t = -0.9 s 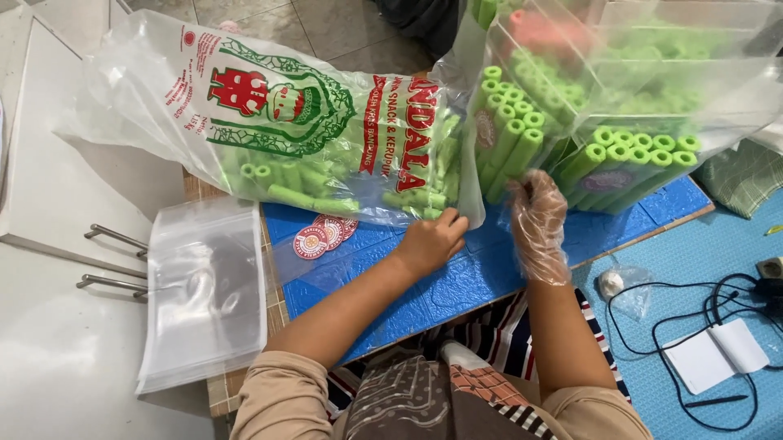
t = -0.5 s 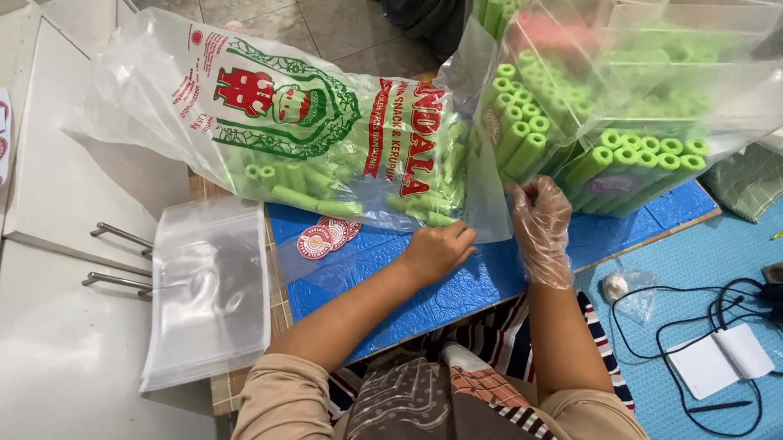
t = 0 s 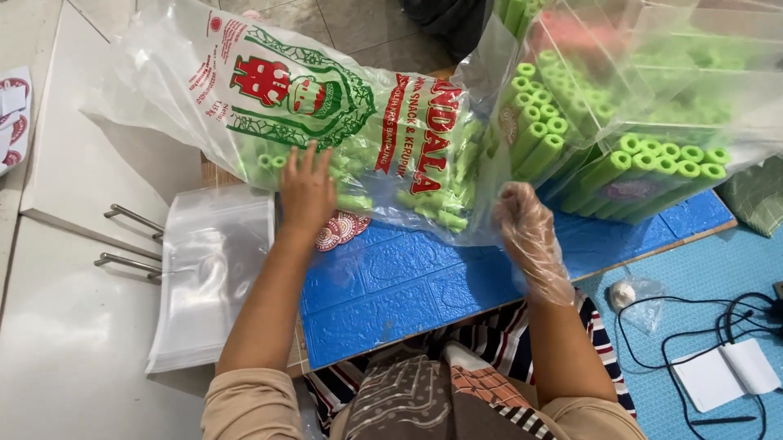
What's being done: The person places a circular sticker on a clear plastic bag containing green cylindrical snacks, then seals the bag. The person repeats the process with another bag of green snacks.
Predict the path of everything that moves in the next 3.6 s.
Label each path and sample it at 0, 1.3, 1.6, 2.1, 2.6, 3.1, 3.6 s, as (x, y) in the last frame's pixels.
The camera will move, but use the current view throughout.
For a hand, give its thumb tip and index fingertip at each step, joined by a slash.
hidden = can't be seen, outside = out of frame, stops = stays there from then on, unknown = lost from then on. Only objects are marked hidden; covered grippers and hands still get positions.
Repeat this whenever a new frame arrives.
large printed plastic bag of green snacks: (333, 122) (344, 132) stops
left hand: (328, 178)/(332, 151) (270, 346)/(251, 294) (258, 348)/(250, 307) (275, 333)/(257, 307) (267, 341)/(259, 302) (269, 344)/(270, 296) (261, 334)/(259, 311)
right hand: (494, 211)/(497, 200) (431, 211)/(434, 202) (435, 212)/(440, 209) (434, 214)/(438, 212) stops

